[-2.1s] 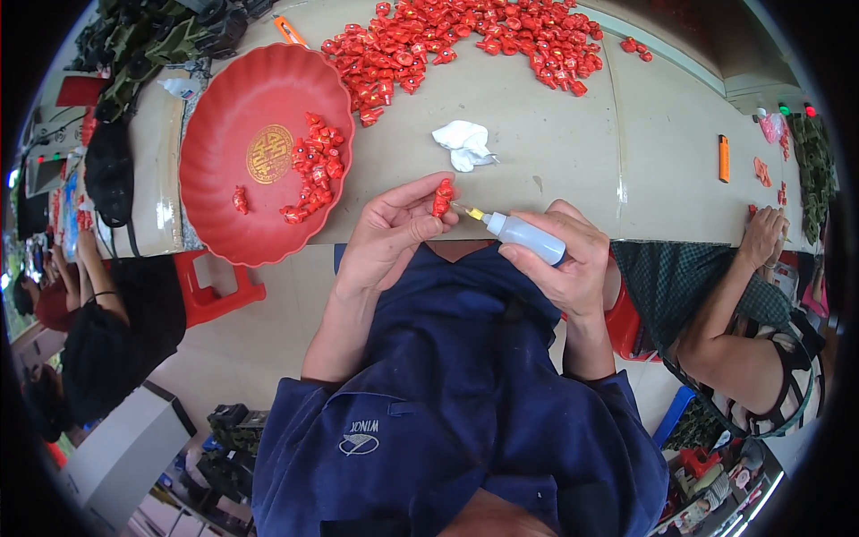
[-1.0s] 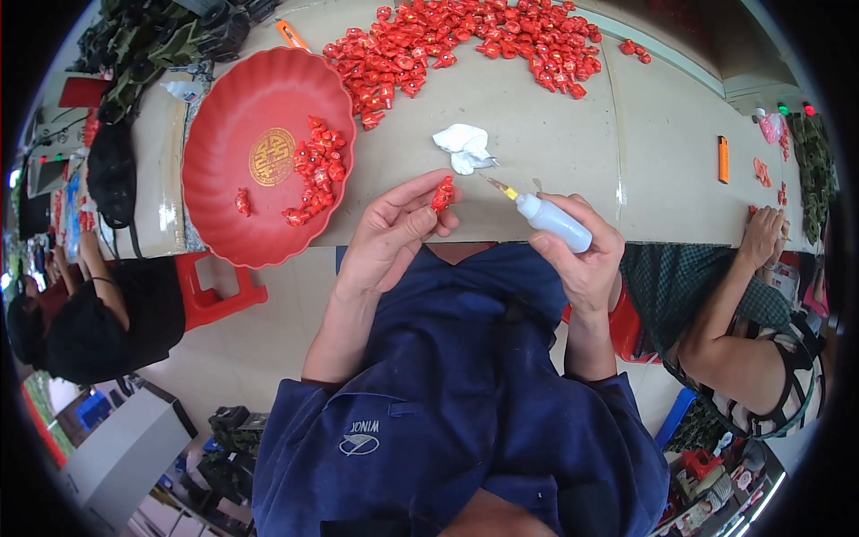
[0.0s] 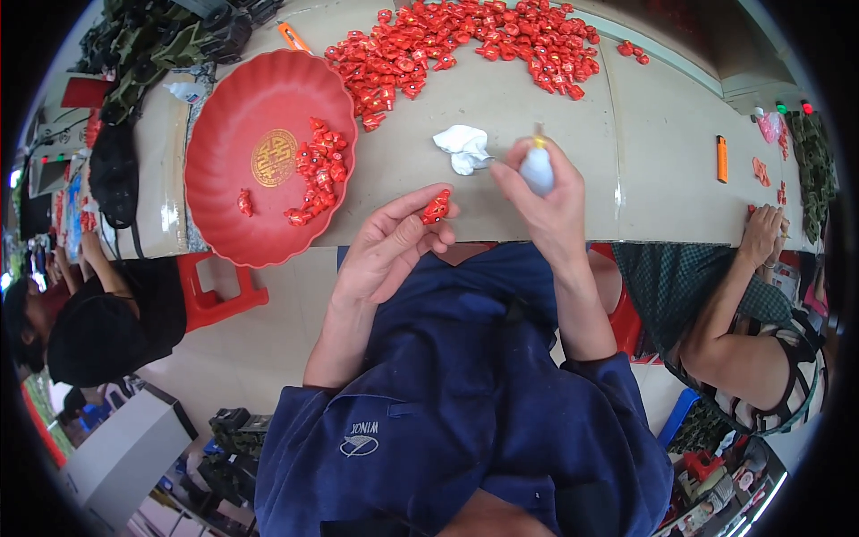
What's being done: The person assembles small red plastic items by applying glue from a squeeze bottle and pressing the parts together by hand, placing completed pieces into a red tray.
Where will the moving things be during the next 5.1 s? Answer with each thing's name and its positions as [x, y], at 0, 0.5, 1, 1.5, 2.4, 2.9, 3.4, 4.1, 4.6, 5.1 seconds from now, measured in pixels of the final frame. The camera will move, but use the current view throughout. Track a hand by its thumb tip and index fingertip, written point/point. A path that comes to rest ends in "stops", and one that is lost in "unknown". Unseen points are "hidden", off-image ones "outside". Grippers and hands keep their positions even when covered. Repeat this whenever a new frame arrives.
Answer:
glue squeeze bottle with yellow nozzle: [537, 168] [494, 195] [537, 176] [553, 181] [615, 187] [606, 181] [539, 184] [558, 229] [547, 239] [544, 238]
crumpled white tissue: [463, 148] [436, 192] [490, 160] stops
assembled red plastic ornament: [436, 208] [432, 205] [428, 201] [271, 182] hidden hidden hidden hidden hidden hidden
small red plastic ornament half: hidden hidden hidden hidden hidden [520, 81] [487, 198] [463, 199] [463, 197] hidden
left hand: [413, 219]/[442, 186] [440, 235]/[429, 185] [406, 210]/[433, 180] [277, 194]/[263, 175] [530, 86]/[539, 74] [524, 96]/[532, 71] [469, 189]/[485, 176] [444, 198]/[464, 189] [449, 197]/[471, 184] unknown
right hand: [496, 171]/[506, 151] [452, 195]/[459, 182] [493, 180]/[513, 153] [530, 179]/[539, 153] [608, 184]/[608, 161] [599, 182]/[601, 158] [520, 194]/[535, 157] [527, 237]/[550, 196] [520, 251]/[538, 213] [520, 248]/[536, 214]

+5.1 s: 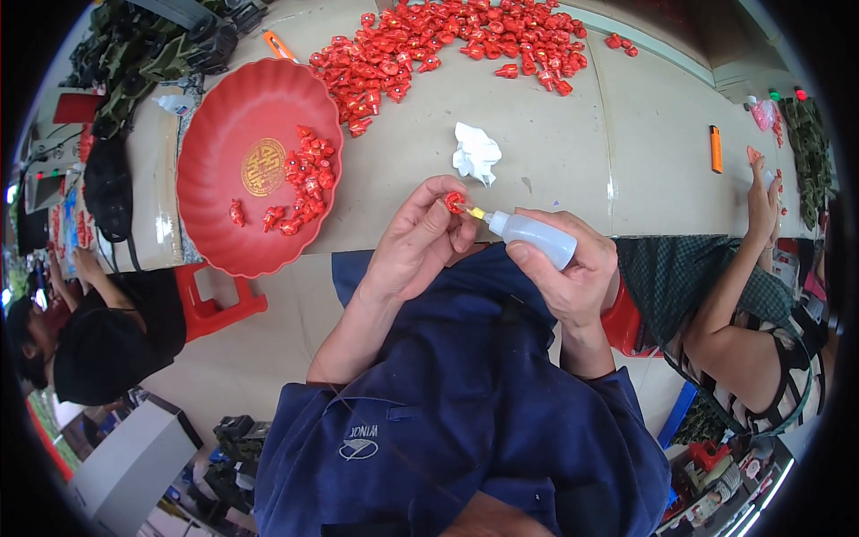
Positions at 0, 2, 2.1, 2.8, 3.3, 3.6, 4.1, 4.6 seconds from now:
glue squeeze bottle with yellow nozzle: [534, 238] [540, 232] [540, 232] [564, 172] [533, 135] stops
small red plastic ornament half: hidden [447, 197] [447, 197] [450, 205] [452, 198] [456, 203] [456, 204] [461, 210]
right hand: [511, 249]/[526, 214] [516, 240]/[531, 211] [515, 240]/[531, 211] [544, 181]/[554, 152] [519, 145]/[532, 123] [560, 147]/[579, 106] [589, 65]/[584, 51] [586, 83]/[587, 73]

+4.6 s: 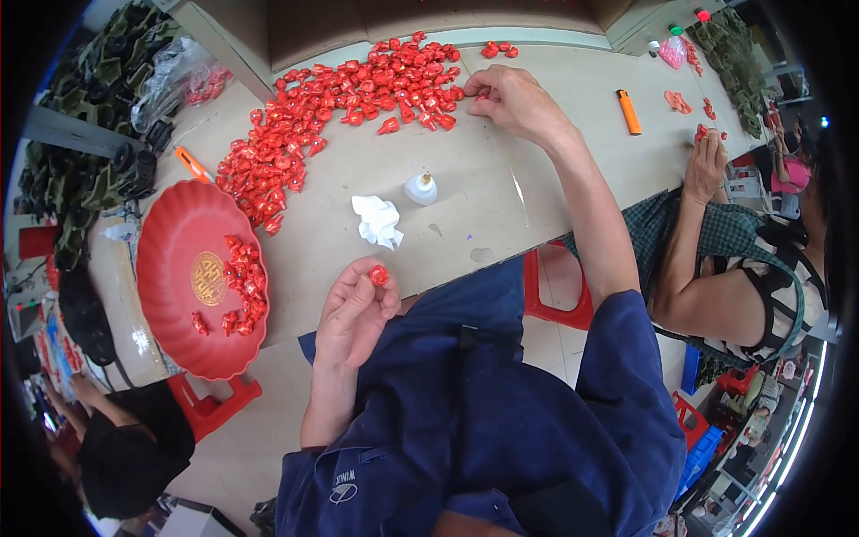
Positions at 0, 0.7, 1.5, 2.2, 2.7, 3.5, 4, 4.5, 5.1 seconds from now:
small red plastic ornament half: [378, 274] [408, 274] [401, 274] [393, 275] [399, 276] [401, 292] [398, 287] [397, 286] [384, 278]
small red plastic ornament half: [482, 97] [416, 270] [413, 270] [406, 272] [411, 271] [416, 288] [414, 283] [411, 281] [402, 277]
left hand: [361, 276]/[379, 265] [400, 279]/[405, 266] [395, 276]/[397, 268] [388, 274]/[391, 271] [393, 276]/[394, 271] [395, 293]/[397, 285] [392, 288]/[395, 282] [390, 284]/[394, 280] [384, 284]/[382, 264]
right hand: [473, 102]/[473, 91] [420, 259]/[411, 256] [420, 273]/[412, 259] [408, 277]/[406, 264] [412, 278]/[408, 265] [415, 297]/[414, 281] [413, 289]/[409, 276] [412, 286]/[406, 272] [409, 283]/[402, 267]

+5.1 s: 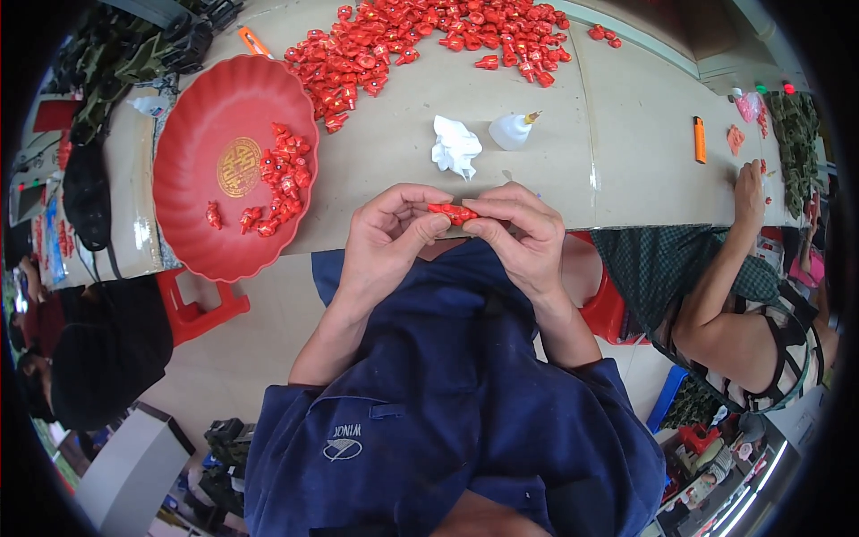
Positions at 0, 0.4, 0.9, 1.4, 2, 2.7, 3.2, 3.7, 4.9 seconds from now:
glue squeeze bottle with yellow nozzle: [510, 130] [510, 130] [510, 130] [510, 130] [511, 131] [535, 214] [515, 248] [512, 247] hidden
small red plastic ornament half: [446, 211] [443, 210] [442, 214] [318, 187] hidden hidden hidden hidden hidden
small red plastic ornament half: [464, 215] [461, 214] [460, 218] [336, 176] hidden hidden hidden hidden hidden
small red plastic ornament half: [487, 63] [487, 63] [487, 63] [487, 63] [487, 63] [430, 209] stops
left hand: [444, 216]/[447, 196] [438, 213]/[440, 194] [438, 220]/[441, 201] [325, 192]/[313, 175] [487, 77]/[483, 57] [422, 213]/[433, 183] [411, 215]/[426, 196] [417, 218]/[432, 198] [417, 216]/[424, 197]
right hand: [469, 223]/[469, 204] [469, 223]/[469, 204] [469, 226]/[471, 208] [498, 208]/[505, 190] [499, 147]/[517, 113] [520, 223]/[534, 187] [487, 260]/[505, 214] [485, 258]/[501, 215] unknown

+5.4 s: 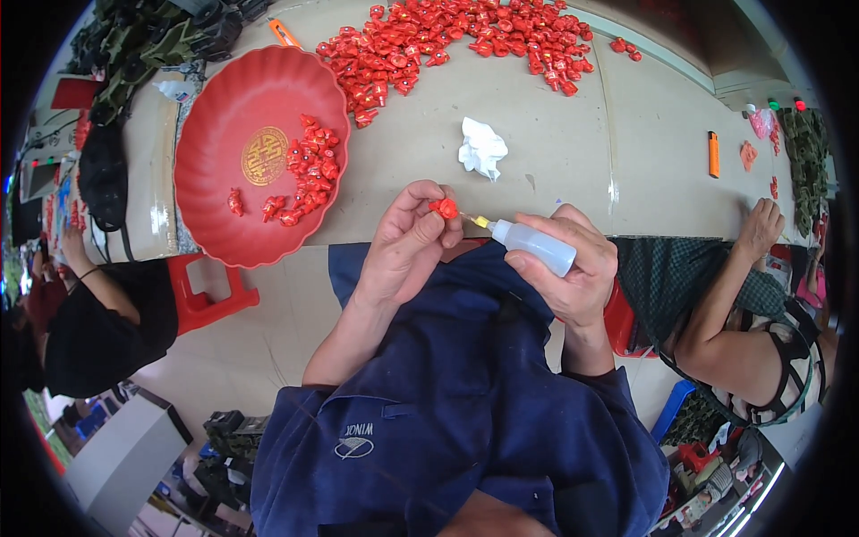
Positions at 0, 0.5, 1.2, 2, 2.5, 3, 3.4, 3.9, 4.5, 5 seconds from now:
glue squeeze bottle with yellow nozzle: [536, 247] [535, 246] [528, 130] stops
small red plastic ornament half: [446, 208] [444, 205] [454, 209] [471, 211] [480, 216] [474, 231] [468, 245] [461, 250] [444, 254] [439, 252]
small red plastic ornament half: hidden hidden hidden [576, 133] [496, 214] [488, 230] [482, 246] [475, 250] [459, 254] [451, 252]
left hand: [435, 215]/[440, 196] [437, 212]/[437, 194] [439, 210]/[447, 195] [455, 213]/[465, 197] [470, 223]/[475, 208] [468, 233]/[469, 220] [465, 253]/[465, 235] [457, 257]/[457, 240] [443, 264]/[440, 245] [437, 262]/[433, 243]
right hand: [507, 257]/[525, 216] [507, 256]/[523, 218] [519, 145]/[529, 114] [591, 130]/[579, 124] [508, 216]/[504, 199] [492, 234]/[496, 221] [482, 248]/[490, 232] [474, 255]/[482, 237] [458, 259]/[467, 240] [452, 257]/[458, 239]

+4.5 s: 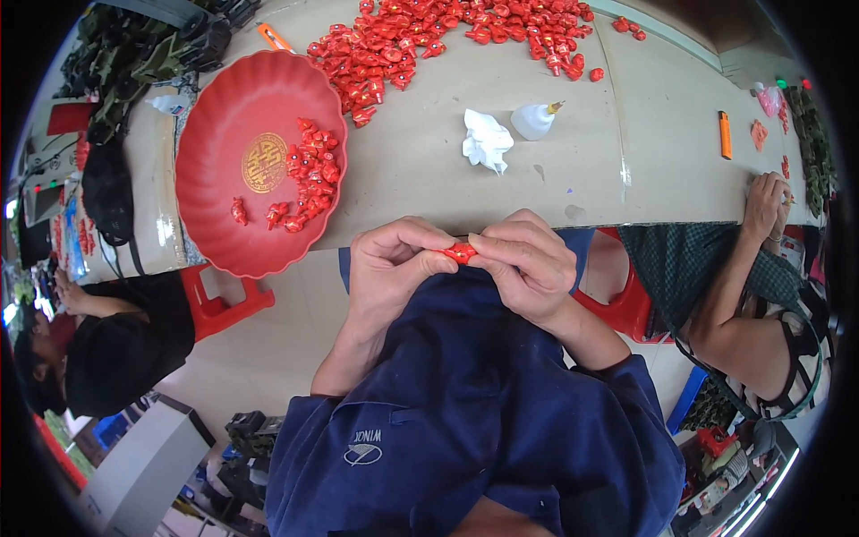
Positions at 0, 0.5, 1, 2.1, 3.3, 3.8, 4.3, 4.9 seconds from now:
glue squeeze bottle with yellow nozzle: [533, 121] [533, 121] [533, 121] [533, 121] [533, 121] [533, 121] [533, 121] [629, 149]
small red plastic ornament half: [452, 252] [447, 251] [449, 248] [439, 242] [398, 264] [347, 241] hidden hidden
small red plastic ornament half: [467, 252] [460, 251] hidden [459, 240] [411, 262] [360, 232] hidden hidden
left hand: [452, 263]/[448, 244] [445, 261]/[441, 242] [446, 256]/[442, 239] [430, 250]/[428, 236] [394, 270]/[391, 252] [353, 248]/[338, 230] [368, 170]/[358, 151] [545, 65]/[535, 53]

